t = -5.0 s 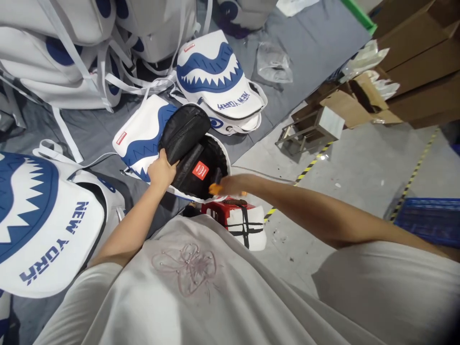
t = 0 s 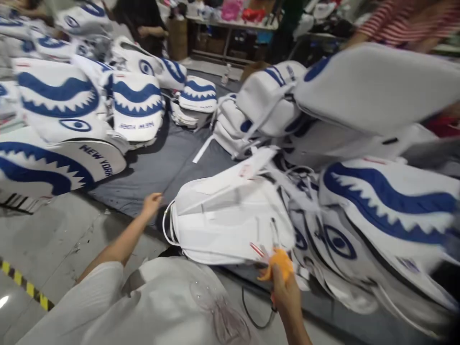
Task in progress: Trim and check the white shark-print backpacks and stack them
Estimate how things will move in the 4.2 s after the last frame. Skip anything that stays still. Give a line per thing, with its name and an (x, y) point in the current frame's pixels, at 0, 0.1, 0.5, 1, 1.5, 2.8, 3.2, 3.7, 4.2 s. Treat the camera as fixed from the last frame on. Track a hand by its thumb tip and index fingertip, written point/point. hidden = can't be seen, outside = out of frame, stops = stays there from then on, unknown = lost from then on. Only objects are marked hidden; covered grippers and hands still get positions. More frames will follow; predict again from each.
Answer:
orange air blow gun: (279, 265) (270, 269) (290, 232) (246, 228) (318, 273) (235, 300) (234, 292) (237, 288) (204, 320)
white shark-print backpack: (231, 216) (231, 216) (225, 218) (223, 217) (236, 214) (265, 222) (255, 220) (250, 222) (249, 225)
left hand: (165, 190)/(166, 194) (164, 192)/(165, 189) (199, 202)/(200, 200) (199, 205)/(200, 209) (221, 232)/(224, 227) (213, 204)/(214, 209) (213, 198)/(220, 209) (211, 196)/(222, 208) (218, 204)/(225, 213)
right hand: (273, 264)/(268, 262) (270, 263)/(263, 264) (274, 230)/(271, 241) (249, 227)/(248, 233) (310, 270)/(312, 279) (233, 304)/(236, 304) (230, 295)/(236, 298) (230, 293)/(233, 295) (201, 324)/(204, 327)

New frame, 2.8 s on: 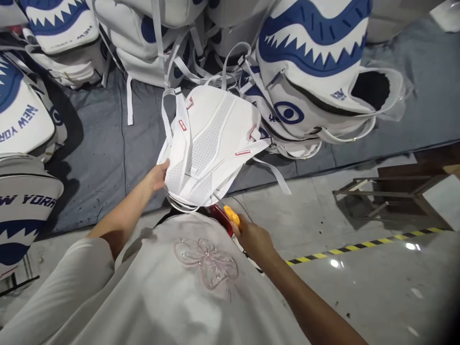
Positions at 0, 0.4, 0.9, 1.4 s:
orange air blow gun: (231, 216) (229, 210) (230, 207) (219, 244)
white shark-print backpack: (210, 146) (200, 151) (197, 156) (199, 159)
left hand: (171, 159)/(177, 163) (167, 154)/(181, 158) (164, 153)/(182, 157) (174, 156)/(187, 158)
right hand: (230, 220)/(234, 218) (227, 215)/(233, 213) (226, 214)/(230, 213) (217, 248)/(221, 246)

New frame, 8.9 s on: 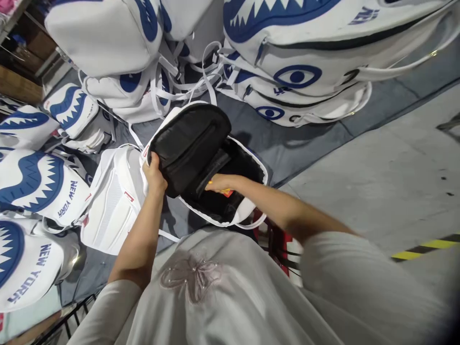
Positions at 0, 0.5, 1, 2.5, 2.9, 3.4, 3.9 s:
orange air blow gun: (218, 188) (237, 183) (260, 178) (258, 182) (231, 177) (226, 161) (224, 166)
white shark-print backpack: (205, 163) (201, 165) (194, 167) (191, 169) (194, 167) (196, 164) (198, 173)
left hand: (158, 150)/(160, 149) (156, 155)/(157, 151) (157, 161)/(161, 157) (162, 166)/(159, 161) (174, 171)/(178, 167) (250, 229)/(250, 229) (243, 243)/(243, 239)

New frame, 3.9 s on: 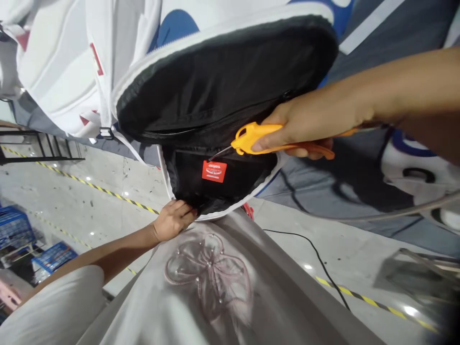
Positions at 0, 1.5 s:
orange air blow gun: (260, 139) (206, 165)
white shark-print backpack: (219, 110) (233, 122)
left hand: (192, 215)/(197, 211) (202, 123)/(212, 98)
right hand: (245, 154)/(271, 147) (214, 175)/(220, 170)

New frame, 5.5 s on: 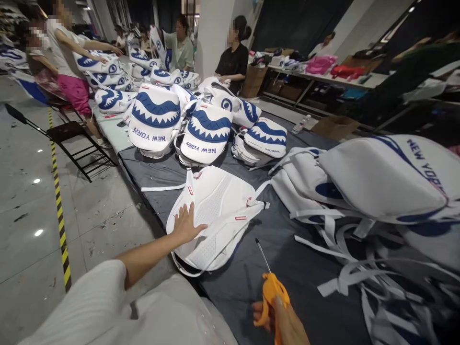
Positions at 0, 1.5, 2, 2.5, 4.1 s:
orange air blow gun: (273, 295) (221, 205) (247, 190) (271, 255) (231, 263)
white shark-print backpack: (212, 216) (207, 201) (206, 199) (212, 207) (222, 201)
left hand: (201, 223)/(191, 203) (176, 207)/(186, 215) (210, 234)/(206, 212) (203, 224)/(206, 228) (191, 200)/(201, 212)
right hand: (271, 287)/(258, 292) (218, 203)/(222, 209) (239, 193)/(248, 201) (266, 247)/(267, 250) (226, 265)/(233, 267)

